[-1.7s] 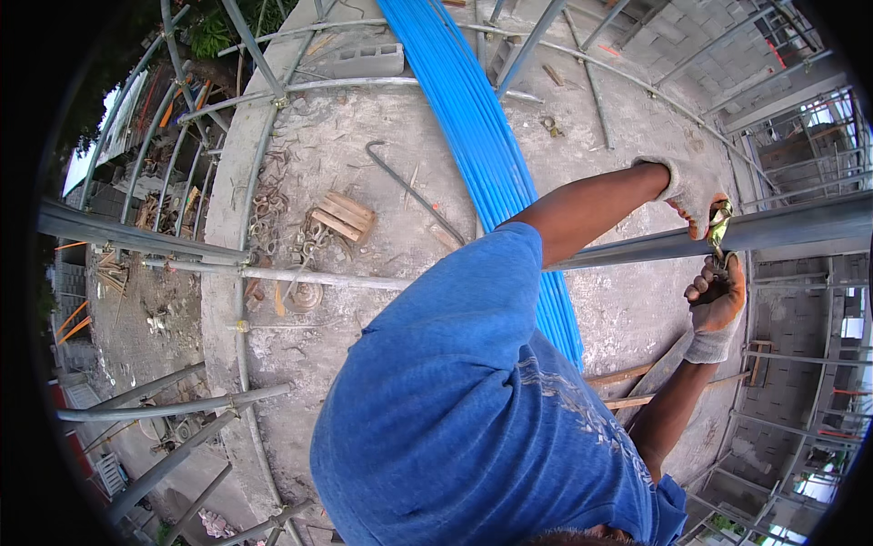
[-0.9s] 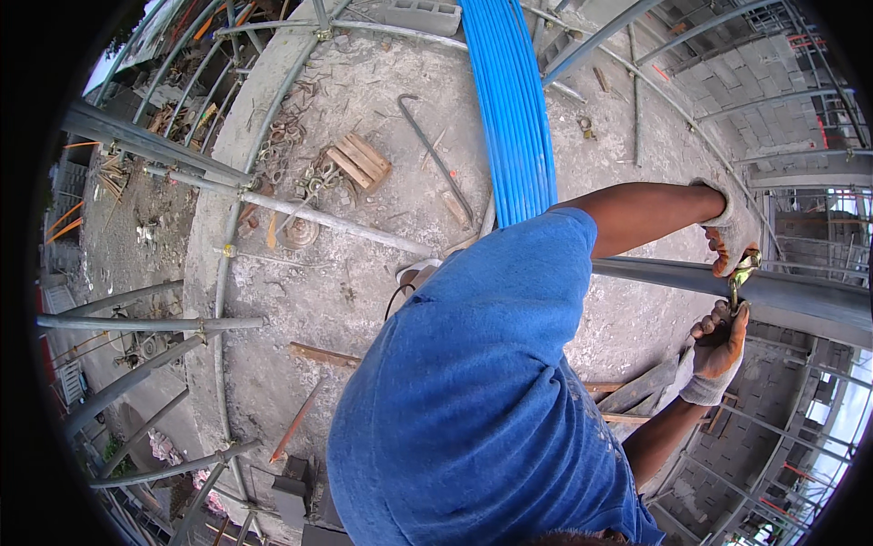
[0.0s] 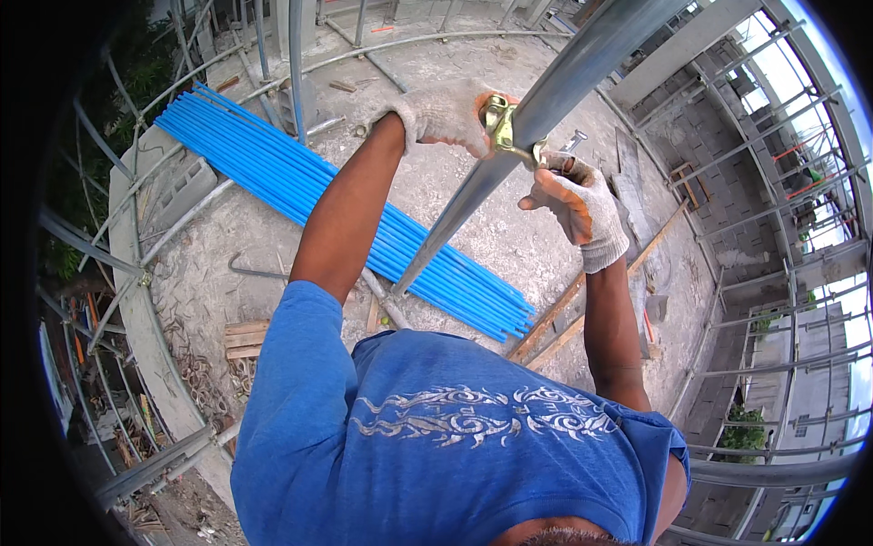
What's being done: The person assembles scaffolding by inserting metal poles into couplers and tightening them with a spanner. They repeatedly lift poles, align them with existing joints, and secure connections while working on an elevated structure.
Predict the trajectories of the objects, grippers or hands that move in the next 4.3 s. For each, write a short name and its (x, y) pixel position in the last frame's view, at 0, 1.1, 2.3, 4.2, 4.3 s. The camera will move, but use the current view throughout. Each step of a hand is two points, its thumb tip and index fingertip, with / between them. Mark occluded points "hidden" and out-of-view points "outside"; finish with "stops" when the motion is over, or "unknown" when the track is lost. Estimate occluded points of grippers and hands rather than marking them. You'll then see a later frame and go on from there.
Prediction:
gold scaffold coupler: (502, 127) (488, 123) (458, 166) hidden hidden
silver spanner: (569, 147) hidden (494, 264) (261, 365) (259, 362)
left hand: (487, 158)/(513, 104) (483, 153)/(499, 121) (461, 191)/(464, 155) (270, 390)/(270, 388) (266, 387)/(268, 386)
right hand: (548, 168)/(537, 165) (549, 154)/(510, 173) (504, 254)/(494, 281) (262, 342)/(271, 341) (257, 335)/(264, 328)

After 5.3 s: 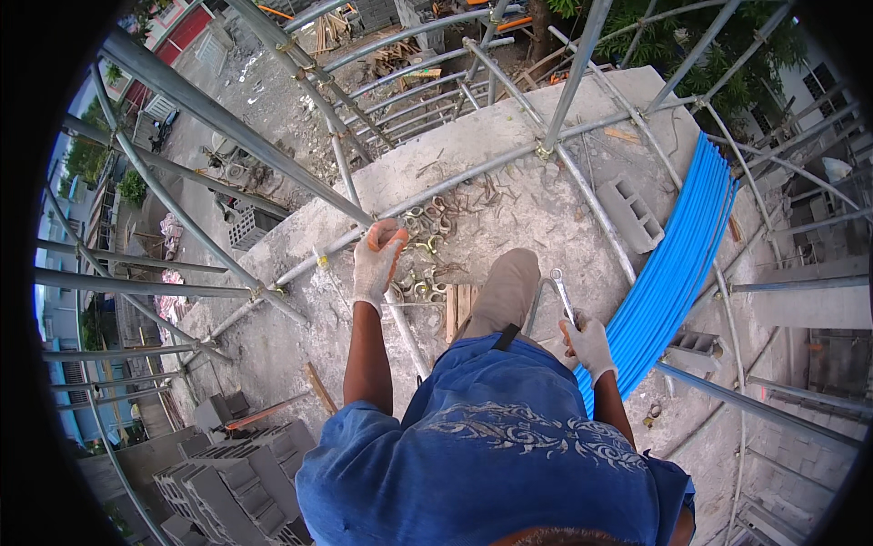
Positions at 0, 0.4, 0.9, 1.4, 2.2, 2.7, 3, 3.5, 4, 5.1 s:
silver spanner: (565, 300) (578, 245) (523, 127) (400, 40) (293, 22) (292, 24) (288, 22) (287, 22) (290, 22) (288, 10)
left hand: (402, 235)/(396, 223) (235, 133)/(206, 163) (222, 141)/(211, 160) (218, 172)/(211, 190) (222, 217)/(224, 235) (232, 231)/(238, 245) (230, 225)/(236, 233) (232, 221)/(237, 232) (230, 95)/(212, 104) (270, 39)/(275, 38)
right hand: (564, 322)/(565, 328) (579, 259)/(577, 258) (532, 134)/(533, 142) (416, 37)/(414, 42) (305, 17)/(299, 19) (306, 15)/(302, 18) (304, 11)/(302, 12) (305, 8)/(302, 10) (307, 12)/(303, 13) (302, 7)/(304, 6)

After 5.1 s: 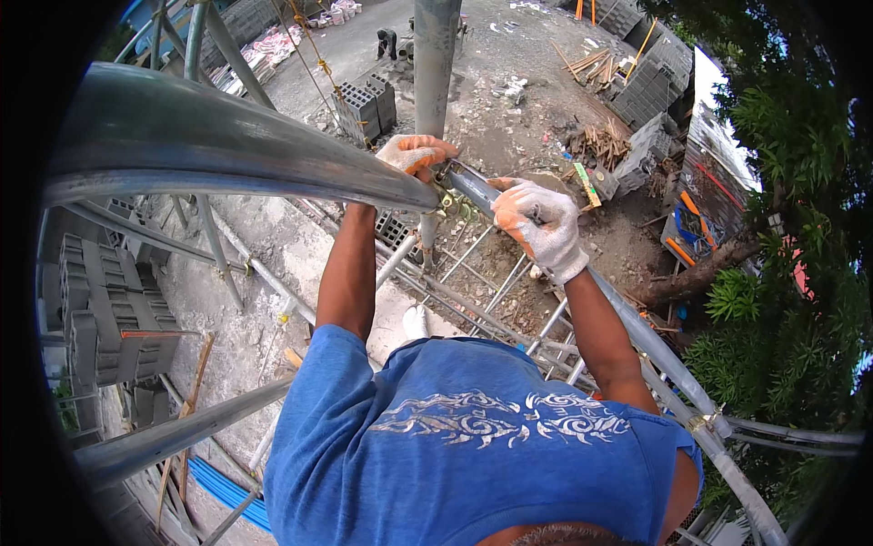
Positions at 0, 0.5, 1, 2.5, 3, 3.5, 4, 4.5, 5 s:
silver spanner: (484, 182) (480, 179) (454, 157) hidden hidden hidden (481, 137) (487, 161) (481, 168)
left hand: (429, 154)/(446, 148) (364, 166)/(329, 110) (332, 258)/(307, 135) (392, 136)/(353, 116) (394, 137)/(350, 120) (381, 135)/(343, 121) (380, 130)/(336, 115) stops
right hand: (498, 222)/(507, 219) (502, 238)/(517, 228) (451, 229)/(448, 217) (335, 93)/(343, 104) (345, 119)/(349, 111) (348, 122)/(355, 122) (509, 75)/(474, 85) (512, 121)/(482, 159) (520, 141)/(503, 169)

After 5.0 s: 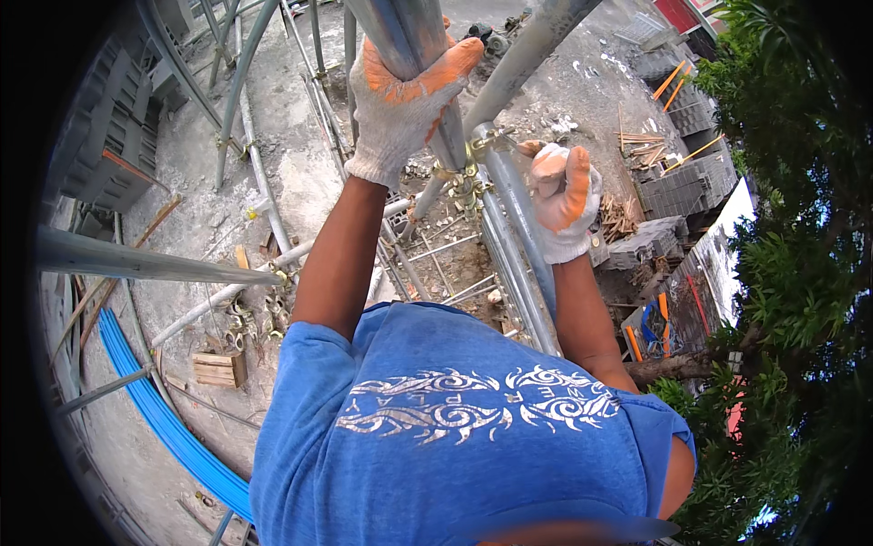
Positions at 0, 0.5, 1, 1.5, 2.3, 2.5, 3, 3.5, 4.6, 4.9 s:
silver spanner: (525, 153) (522, 155) (522, 166) (521, 165) (489, 147) hidden hidden hidden (538, 138) (532, 136)
left hand: (464, 58)/(434, 27) (474, 53)/(446, 47) (481, 50)/(446, 29) (481, 53)/(450, 33) (343, 71)/(414, 54) (330, 69)/(423, 44) (443, 59)/(423, 38) (462, 62)/(440, 42) (473, 68)/(450, 39) (468, 61)/(445, 33)
right hand: (574, 148)/(544, 165) (563, 156)/(539, 164) (562, 167)/(535, 178) (538, 152)/(523, 156) (510, 119)/(497, 143) (441, 25)/(434, 50) (418, 29)/(430, 46) (420, 39)/(434, 52) (613, 141)/(575, 149) (574, 123)/(543, 133)

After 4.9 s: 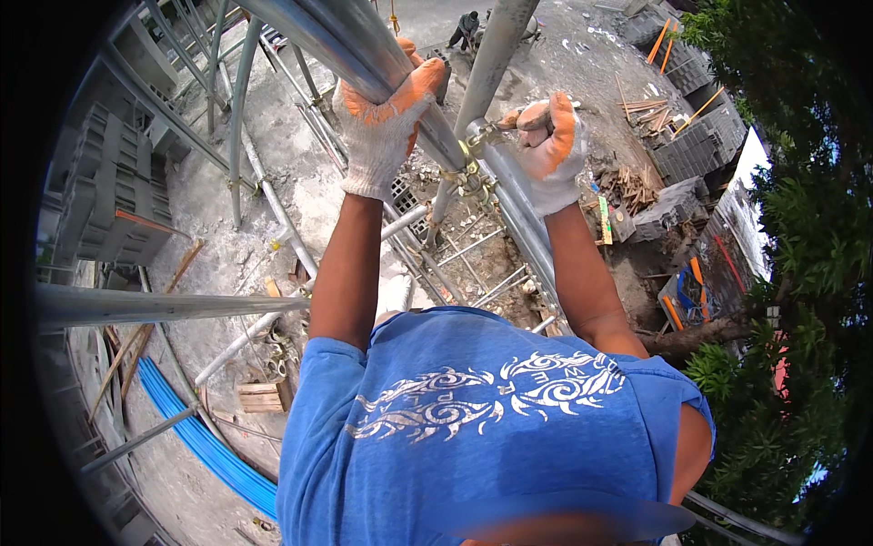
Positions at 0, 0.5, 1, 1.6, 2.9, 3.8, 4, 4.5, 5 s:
silver spanner: (518, 124) (474, 91) hidden hidden hidden hidden hidden hidden (541, 128)
left hand: (438, 68)/(411, 46) (436, 65)/(411, 55) (449, 73)/(433, 58) (448, 74)/(427, 58) (443, 76)/(410, 49) (442, 71)/(418, 54) (442, 70)/(417, 51) (440, 72)/(411, 49) (487, 189)/(500, 206)
right hand: (556, 103)/(530, 119) (489, 52)/(473, 53) (452, 64)/(437, 62) (471, 47)/(452, 55) (404, 31)/(415, 40) (403, 52)/(413, 48) (402, 50)/(408, 48) (386, 60)/(391, 62) (629, 126)/(586, 116)

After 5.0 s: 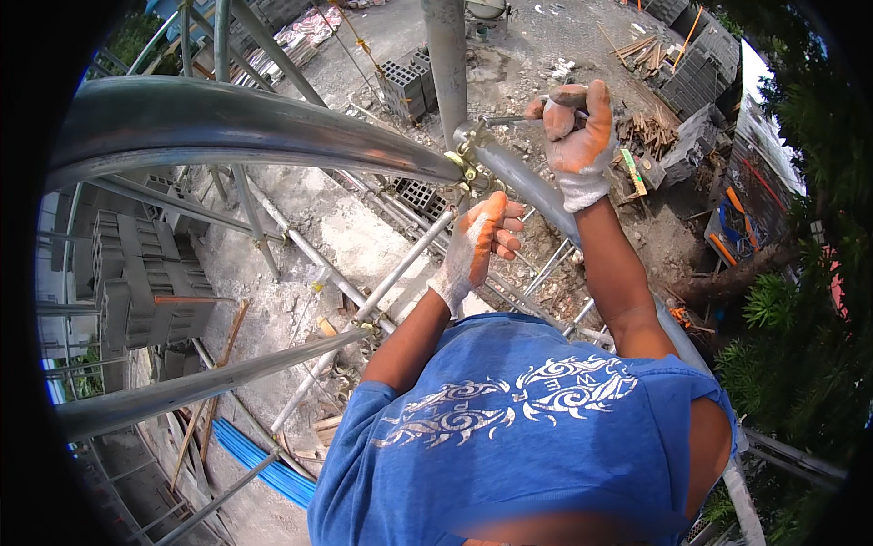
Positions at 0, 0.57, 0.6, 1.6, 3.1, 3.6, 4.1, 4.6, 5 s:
silver spanner: (518, 119) (549, 180) (557, 183) (502, 115) hidden hidden (506, 141) stops
left hand: (488, 193)/(509, 204) (510, 149)/(525, 159) (512, 149)/(525, 157) (336, 125)/(247, 138) (294, 201)/(281, 169) (315, 168)/(260, 167) (334, 143)/(258, 160) (358, 113)/(267, 133) (366, 111)/(284, 120)
right hand: (607, 88)/(560, 90) (600, 191)/(585, 174) (589, 196)/(575, 183) (500, 103)/(514, 116) (468, 104)/(471, 107) (471, 112)/(476, 111) (524, 148)/(515, 131) (525, 135)/(528, 139) (524, 140)/(547, 159)

